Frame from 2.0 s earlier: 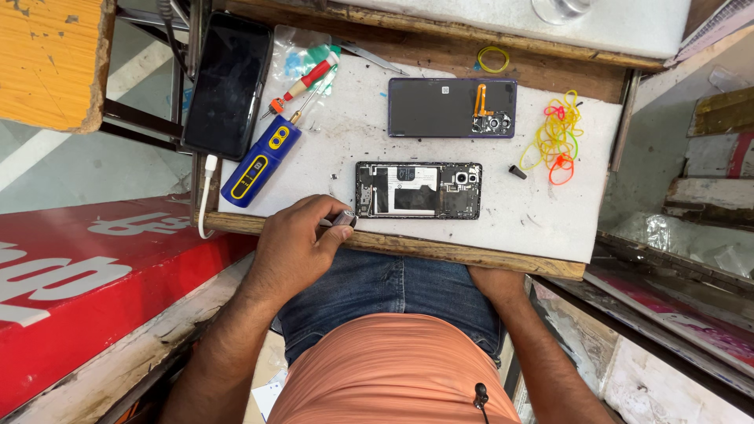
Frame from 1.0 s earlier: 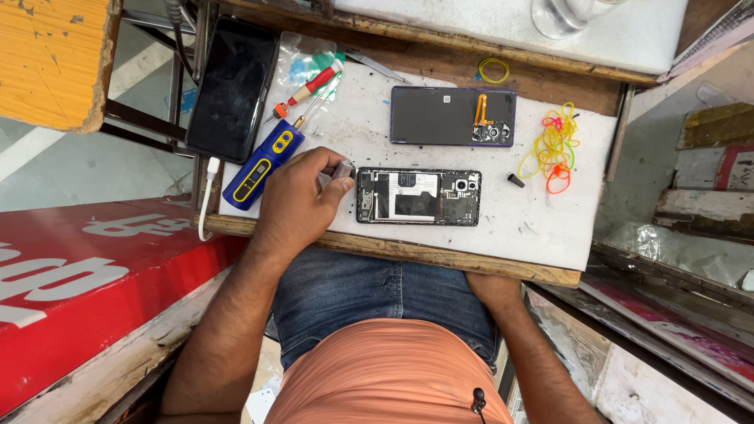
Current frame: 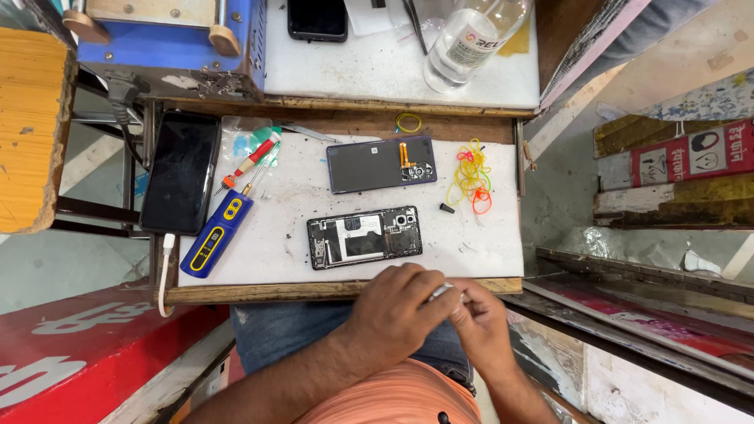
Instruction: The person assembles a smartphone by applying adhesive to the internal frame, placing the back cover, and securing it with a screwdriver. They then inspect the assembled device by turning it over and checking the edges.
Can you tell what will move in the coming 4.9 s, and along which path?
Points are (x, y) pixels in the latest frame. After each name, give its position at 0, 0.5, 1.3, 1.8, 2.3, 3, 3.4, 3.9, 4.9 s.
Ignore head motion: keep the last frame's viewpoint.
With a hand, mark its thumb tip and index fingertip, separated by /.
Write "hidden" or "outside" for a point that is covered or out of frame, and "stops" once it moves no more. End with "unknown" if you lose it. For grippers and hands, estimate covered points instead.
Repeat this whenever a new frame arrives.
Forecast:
small glue tube: (445, 292) (480, 228) (470, 232) (479, 235) (516, 98) (506, 53) stops
small black cap: (447, 208) (454, 208) (468, 207) (494, 144) (521, 77) (526, 43) stops
purple phone back cover: (381, 164) (381, 164) (381, 164) (381, 164) (381, 164) (381, 164) (382, 164) (392, 163) (410, 123)
left hand: (444, 309)/(455, 287) (448, 219)/(452, 210) (470, 211)/(472, 197) (474, 231)/(476, 211) (292, 230)/(285, 211) (291, 241)/(283, 225) (344, 178)/(326, 139) (330, 161)/(315, 128) (299, 238)/(291, 235)
right hand: (447, 303)/(440, 284) (479, 231)/(480, 214) (462, 238)/(465, 218) (465, 237)/(465, 220) (526, 89)/(512, 85) (474, 222)/(469, 209) (458, 174)/(469, 132) (430, 163)/(438, 126) (455, 140)/(463, 128)

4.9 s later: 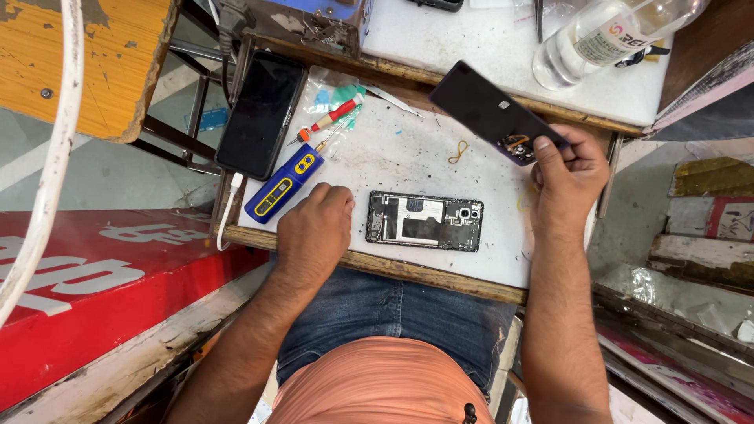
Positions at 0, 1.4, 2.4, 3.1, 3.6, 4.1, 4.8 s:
purple phone back cover: (495, 114) (475, 124) (475, 122) (476, 122) (473, 122) (473, 121) (454, 139)
blue and yellow electric rotary tool: (284, 184) (313, 206) (305, 179) (298, 164) (294, 177) (308, 167) (292, 189)
left hand: (352, 206)/(345, 201) (322, 203)/(313, 159) (324, 175)/(313, 160) (302, 158)/(290, 156) (278, 163)/(281, 140) (306, 157)/(298, 150) (357, 204)/(356, 196)
right hand: (539, 142)/(551, 132) (521, 145)/(531, 135) (520, 145)/(530, 137) (520, 144)/(530, 134) (520, 145)/(530, 136) (519, 145)/(529, 135) (501, 153)/(509, 140)

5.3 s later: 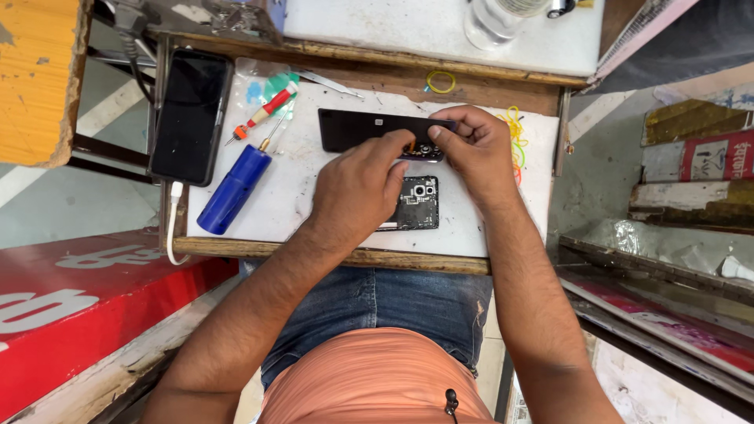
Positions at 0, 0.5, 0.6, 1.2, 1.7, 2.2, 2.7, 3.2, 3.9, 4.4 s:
purple phone back cover: (386, 133) (387, 135) (383, 134) (388, 121) (377, 129) (378, 131) (380, 134) (383, 143) (385, 165) (386, 165)
left hand: (406, 162)/(406, 133) (341, 129)/(334, 110) (337, 130)/(333, 112) (341, 129)/(328, 102) (398, 157)/(409, 140) (403, 153)/(409, 139) (402, 157)/(408, 139) (403, 170)/(409, 155) (406, 195)/(409, 170) (390, 192)/(390, 155)
right hand: (433, 132)/(433, 122) (446, 126)/(439, 115) (441, 133)/(434, 111) (431, 138)/(440, 101) (423, 142)/(431, 118) (420, 147)/(426, 116) (423, 147)/(426, 131) (424, 153)/(426, 137) (451, 196)/(454, 187) (420, 197)/(423, 187)

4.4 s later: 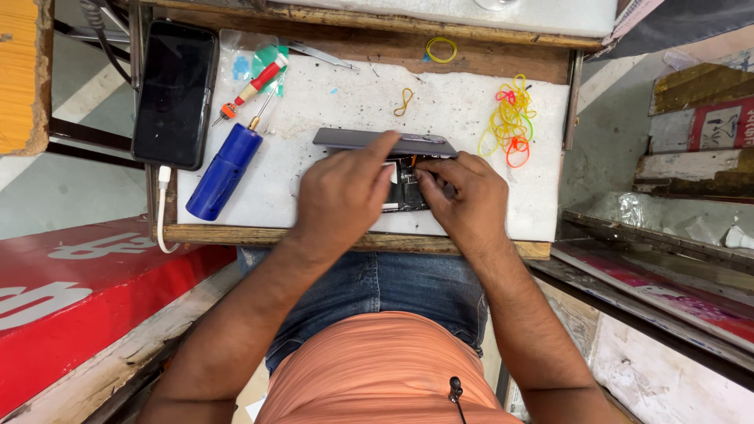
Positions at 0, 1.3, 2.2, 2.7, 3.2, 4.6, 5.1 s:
purple phone back cover: (384, 143) (383, 141) (384, 152) (384, 154) stops
left hand: (389, 171)/(388, 131) (405, 173)/(408, 154) (404, 183)/(412, 165) (401, 180)/(409, 161) (406, 188)/(415, 165) (410, 196)/(418, 167) (405, 201)/(417, 173)
right hand: (421, 175)/(424, 165) (435, 187)/(428, 170) (436, 203)/(426, 182) (437, 199)/(436, 183) (430, 207)/(424, 183) (432, 208)/(428, 186) (435, 203)/(434, 189)

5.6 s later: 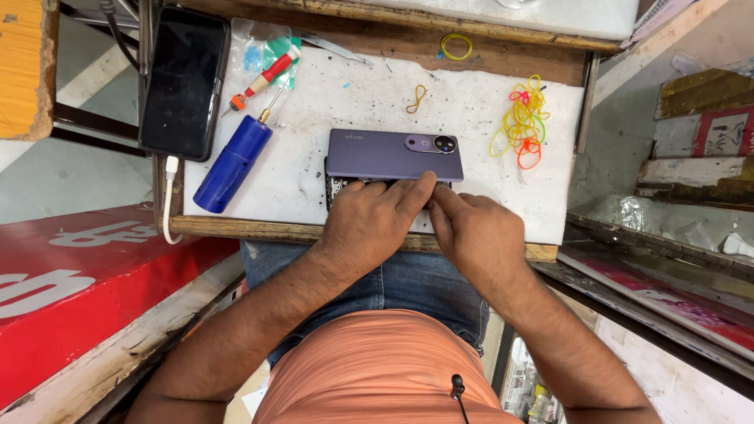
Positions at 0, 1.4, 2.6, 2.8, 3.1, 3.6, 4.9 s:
left hand: (414, 200)/(424, 170) (321, 180)/(314, 169) (421, 185)/(421, 179) (417, 198)/(420, 196) (414, 190)/(413, 193) (422, 190)/(420, 186) (429, 195)/(426, 175)
right hand: (432, 208)/(434, 192) (455, 169)/(452, 149) (448, 164)/(446, 142) (450, 169)/(449, 147) (436, 190)/(448, 179) (430, 193)/(435, 183) (442, 199)/(441, 188)

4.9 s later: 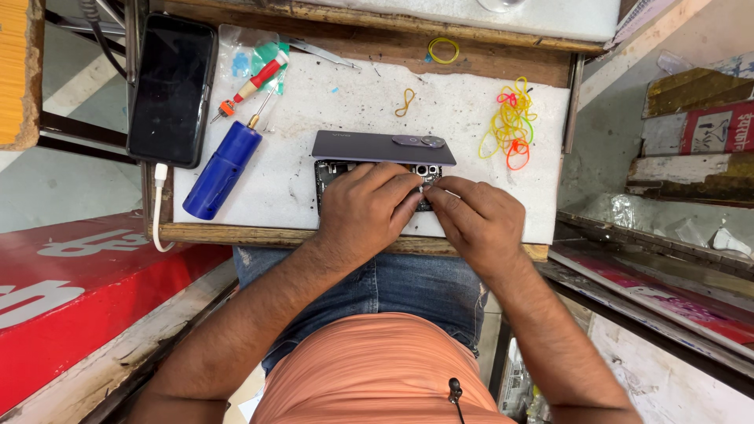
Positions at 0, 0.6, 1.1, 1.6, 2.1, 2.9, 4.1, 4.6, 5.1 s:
left hand: (420, 198)/(417, 177) (390, 183)/(396, 163) (390, 184)/(398, 159) (395, 190)/(404, 166) (403, 194)/(410, 172) (402, 208)/(410, 188) (404, 214)/(413, 193) (349, 199)/(355, 182) (253, 177)/(235, 150)
right hand: (433, 200)/(432, 190) (426, 193)/(423, 182) (427, 196)/(421, 179) (430, 209)/(419, 185) (431, 205)/(427, 181) (440, 197)/(424, 172) (445, 195)/(421, 175) (435, 193)/(429, 177) (432, 178)/(451, 175)

